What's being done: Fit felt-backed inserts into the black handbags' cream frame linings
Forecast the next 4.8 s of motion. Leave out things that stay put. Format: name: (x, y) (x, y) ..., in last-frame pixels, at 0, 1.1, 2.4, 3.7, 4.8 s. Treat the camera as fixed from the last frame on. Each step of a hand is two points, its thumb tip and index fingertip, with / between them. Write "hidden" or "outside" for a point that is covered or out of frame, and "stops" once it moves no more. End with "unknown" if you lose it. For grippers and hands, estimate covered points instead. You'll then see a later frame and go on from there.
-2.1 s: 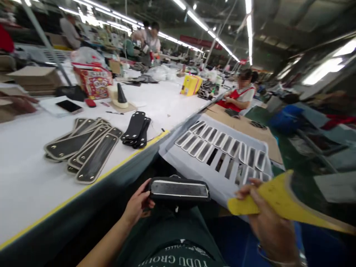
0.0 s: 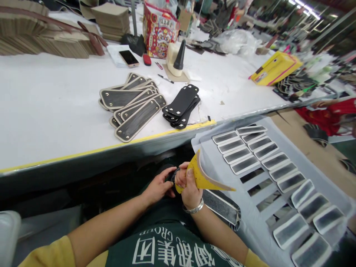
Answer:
yellow plastic scraper tool: (199, 174) (185, 166) (200, 161) (184, 160) (218, 240)
left hand: (176, 184)/(176, 168) (168, 190)/(176, 168) (173, 194)/(178, 170) (172, 174)/(174, 174) (182, 191)/(197, 179)
right hand: (191, 168)/(183, 168) (177, 163)/(172, 164) (193, 153)/(187, 156) (173, 160)/(171, 161) (220, 253)/(222, 257)

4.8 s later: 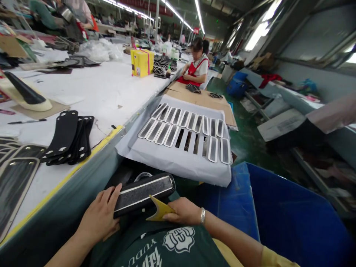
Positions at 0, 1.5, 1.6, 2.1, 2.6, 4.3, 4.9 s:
black handbag with cream frame lining: (140, 195) (139, 194) (138, 193) (138, 193) (144, 191) (129, 195) (125, 199)
yellow plastic scraper tool: (161, 210) (180, 153) (182, 149) (174, 151) (178, 153) (72, 227) (85, 186)
left hand: (116, 209)/(121, 187) (162, 196)/(161, 176) (163, 197)/(161, 176) (162, 196)/(161, 176) (159, 199)/(158, 175) (109, 217)/(104, 195) (107, 223)/(100, 193)
right hand: (164, 218)/(171, 217) (174, 150)/(169, 153) (175, 146)/(170, 150) (168, 150)/(165, 153) (167, 152)/(166, 155) (50, 229)/(56, 228) (73, 189)/(76, 194)

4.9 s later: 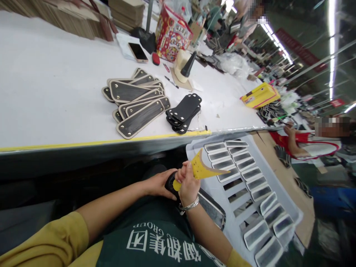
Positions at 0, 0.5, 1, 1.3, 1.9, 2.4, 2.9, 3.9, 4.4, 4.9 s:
yellow plastic scraper tool: (197, 168) (196, 163) (196, 166) (194, 169) (189, 168) (184, 199) (213, 182) (182, 181) (197, 171) (193, 172)
left hand: (175, 200)/(179, 171) (176, 199)/(180, 172) (175, 200)/(179, 173) (173, 199)/(175, 171) (168, 194)/(172, 171) (172, 191)/(175, 175) (172, 191)/(172, 174) (172, 188)/(176, 177) (172, 186)/(175, 174) (180, 200)/(179, 166)
right hand: (190, 162)/(184, 165) (188, 157)/(182, 160) (187, 162)/(181, 164) (186, 163)/(181, 165) (179, 166)/(174, 167) (170, 187)/(167, 185) (206, 175)/(200, 176) (175, 175)/(173, 174) (189, 165)/(183, 167) unknown

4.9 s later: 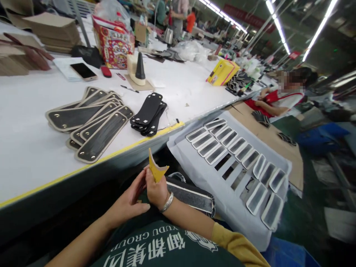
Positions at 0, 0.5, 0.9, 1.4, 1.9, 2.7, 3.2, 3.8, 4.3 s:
yellow plastic scraper tool: (160, 171) (159, 173) (170, 172) (179, 164) (174, 162) (166, 160) (192, 151) (256, 223) (232, 208)
left hand: (150, 203)/(147, 169) (169, 182)/(158, 161) (161, 184)/(152, 164) (152, 184)/(153, 175) (151, 186)/(153, 175) (153, 179)/(157, 172) (153, 181)/(157, 172) (186, 211)/(191, 187) (206, 217)/(213, 194)

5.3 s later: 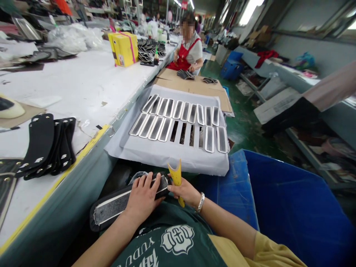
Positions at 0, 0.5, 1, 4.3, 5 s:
black handbag with cream frame lining: (130, 200) (131, 199) (131, 197) (127, 197) (122, 205)
yellow plastic scraper tool: (176, 177) (187, 162) (179, 152) (173, 153) (173, 153)
cream-edged dark panel with studs: (4, 191) (4, 191) (4, 191) outside outside
left hand: (160, 194)/(159, 175) (161, 195)/(160, 175) (161, 193)/(160, 175) outside outside
right hand: (167, 187)/(167, 177) (178, 165)/(177, 166) (169, 148)/(166, 152) (92, 228)/(79, 208) (92, 228)/(78, 217)

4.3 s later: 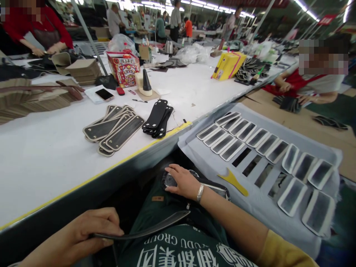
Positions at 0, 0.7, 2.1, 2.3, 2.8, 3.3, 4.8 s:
black handbag with cream frame lining: (197, 188) (189, 190) (188, 191) (187, 191) (188, 191) (190, 194) (190, 194)
cream-edged dark panel with studs: (146, 230) (158, 222) (155, 211) (154, 211) (156, 211) (162, 209) (161, 209)
left hand: (117, 237)/(124, 240) (139, 238)/(150, 237) (127, 215)/(137, 213) (128, 214)/(137, 212) (141, 213)/(147, 209) (154, 206)/(157, 203) (151, 204)/(155, 202)
right hand: (167, 189)/(165, 169) (165, 189)/(159, 174) (165, 190)/(166, 168) (165, 189)/(165, 168) (163, 188)/(166, 169) (165, 191)/(165, 173) (167, 190)/(164, 172)

